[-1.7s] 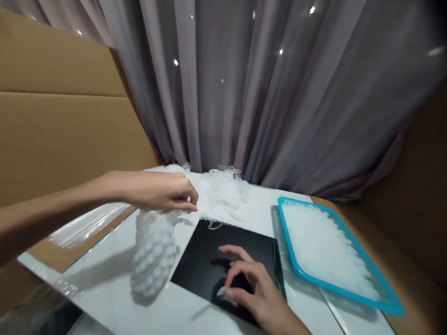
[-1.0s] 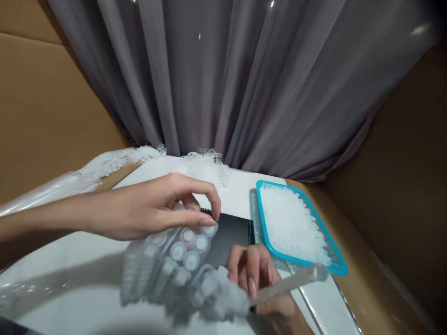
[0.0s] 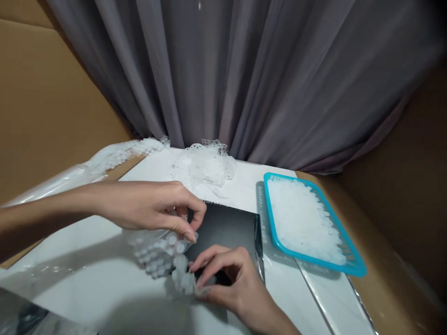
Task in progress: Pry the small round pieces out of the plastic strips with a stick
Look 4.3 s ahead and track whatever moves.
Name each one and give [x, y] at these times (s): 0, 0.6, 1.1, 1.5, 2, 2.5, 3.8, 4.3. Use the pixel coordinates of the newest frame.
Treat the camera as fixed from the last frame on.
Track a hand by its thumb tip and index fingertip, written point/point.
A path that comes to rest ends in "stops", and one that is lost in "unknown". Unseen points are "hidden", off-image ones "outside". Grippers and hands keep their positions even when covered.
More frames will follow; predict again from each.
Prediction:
translucent plastic strip sheet with round pieces: [162, 253] [184, 254] [203, 245] [198, 240] [201, 240] [201, 238] [209, 227] [209, 227]
thin white stick: [203, 292] [261, 303] [303, 311] [291, 275] [279, 281] [277, 294] [293, 266] [290, 283]
left hand: [201, 239]/[188, 235] [232, 252]/[234, 240] [200, 280]/[223, 262] [216, 267]/[238, 252] [224, 230]/[227, 221] [230, 222]/[228, 217] [233, 290]/[247, 265] [232, 290]/[248, 265]
right hand: [193, 308]/[200, 287] outside [292, 319]/[293, 323] [276, 277]/[273, 275] [262, 275]/[259, 281] [246, 276]/[246, 279] [260, 261]/[259, 262] [259, 267]/[258, 274]

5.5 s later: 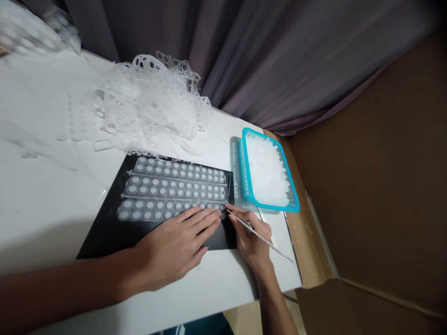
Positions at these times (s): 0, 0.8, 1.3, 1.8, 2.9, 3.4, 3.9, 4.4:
thin white stick: [260, 236] [257, 238] [250, 241] [254, 221] [256, 213] [265, 203] [260, 210] [260, 212]
right hand: [234, 217]/[231, 219] [231, 220]/[225, 214] [229, 216]/[223, 216] [228, 203]/[228, 209] [228, 199]/[231, 208] [237, 190]/[242, 198] [228, 199]/[232, 205] [228, 200]/[231, 205]

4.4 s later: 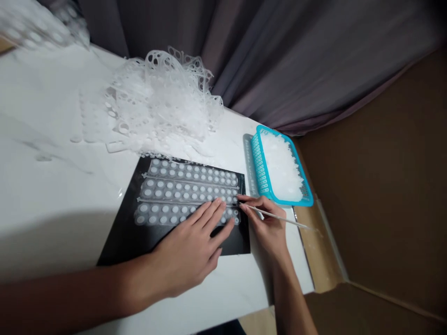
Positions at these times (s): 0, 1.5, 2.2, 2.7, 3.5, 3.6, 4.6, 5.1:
thin white stick: [278, 218] [274, 215] [271, 211] [269, 209] [268, 197] [268, 197] [271, 190] [267, 190]
right hand: [244, 204]/[247, 210] [245, 198]/[247, 208] [242, 196]/[243, 204] [241, 192]/[242, 201] [240, 184]/[244, 194] [239, 184]/[244, 195] [248, 176]/[246, 182] [240, 178]/[244, 189]

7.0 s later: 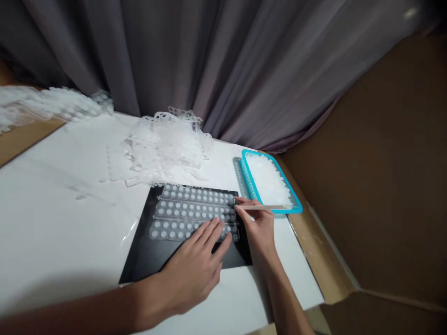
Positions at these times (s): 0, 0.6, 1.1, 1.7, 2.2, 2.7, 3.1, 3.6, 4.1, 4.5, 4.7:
thin white stick: [263, 207] [270, 254] [270, 259] [273, 242] [266, 246] [268, 233] [261, 234] [261, 234] [263, 220] [259, 219] [258, 221]
left hand: [225, 263]/[232, 234] [221, 269]/[231, 240] [221, 270]/[230, 240] [221, 274]/[228, 240] [222, 276]/[229, 241] [222, 274]/[229, 240] [223, 275]/[229, 240] [223, 274]/[229, 240] [222, 269]/[229, 239] stops
right hand: [238, 206]/[238, 210] [238, 242]/[237, 245] [238, 245]/[235, 247] [248, 228]/[250, 237] [237, 233]/[235, 235] [242, 222]/[245, 232] [234, 222]/[236, 227] [234, 221]/[232, 224] [240, 211]/[242, 219] [233, 211]/[235, 216] [232, 211]/[236, 218]

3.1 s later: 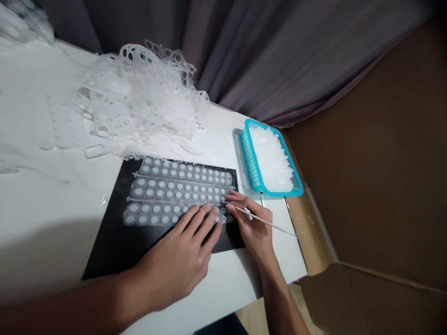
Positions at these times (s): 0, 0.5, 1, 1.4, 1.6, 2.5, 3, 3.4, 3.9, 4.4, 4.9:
thin white stick: [261, 220] [260, 219] [264, 205] [260, 204] [258, 206] [259, 202] [257, 207] [264, 197] [258, 203] [257, 206] [256, 208]
right hand: [230, 205]/[231, 210] [230, 204]/[227, 207] [237, 193]/[239, 202] [230, 192]/[231, 198] [228, 193]/[231, 201] [228, 192]/[230, 198] [229, 191]/[228, 197] [235, 185]/[236, 191] [228, 195]/[229, 199] [227, 195]/[230, 202] [227, 195]/[227, 199]

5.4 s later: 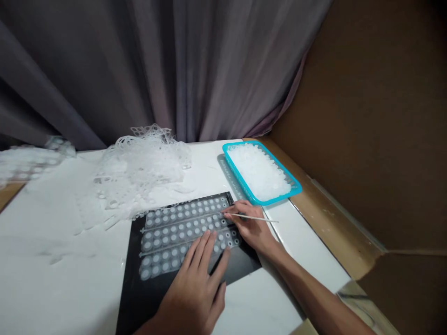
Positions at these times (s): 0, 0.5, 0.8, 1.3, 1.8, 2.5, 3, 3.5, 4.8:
thin white stick: [251, 218] [247, 208] [246, 208] [244, 216] [245, 205] [244, 205] [244, 209] [244, 199] [257, 240]
left hand: [222, 280]/[231, 250] [216, 278]/[230, 250] [217, 277]/[230, 250] [216, 277]/[231, 249] [218, 279]/[230, 249] [223, 280]/[231, 248] [230, 285]/[230, 249] [222, 280]/[229, 250] [228, 283]/[227, 251]
right hand: [225, 212]/[225, 219] [223, 206]/[225, 212] [222, 207]/[224, 213] [222, 209]/[223, 216] [222, 199]/[226, 210] [220, 201]/[224, 208] [219, 203]/[221, 208] [223, 192]/[227, 202] [228, 249]/[235, 258]

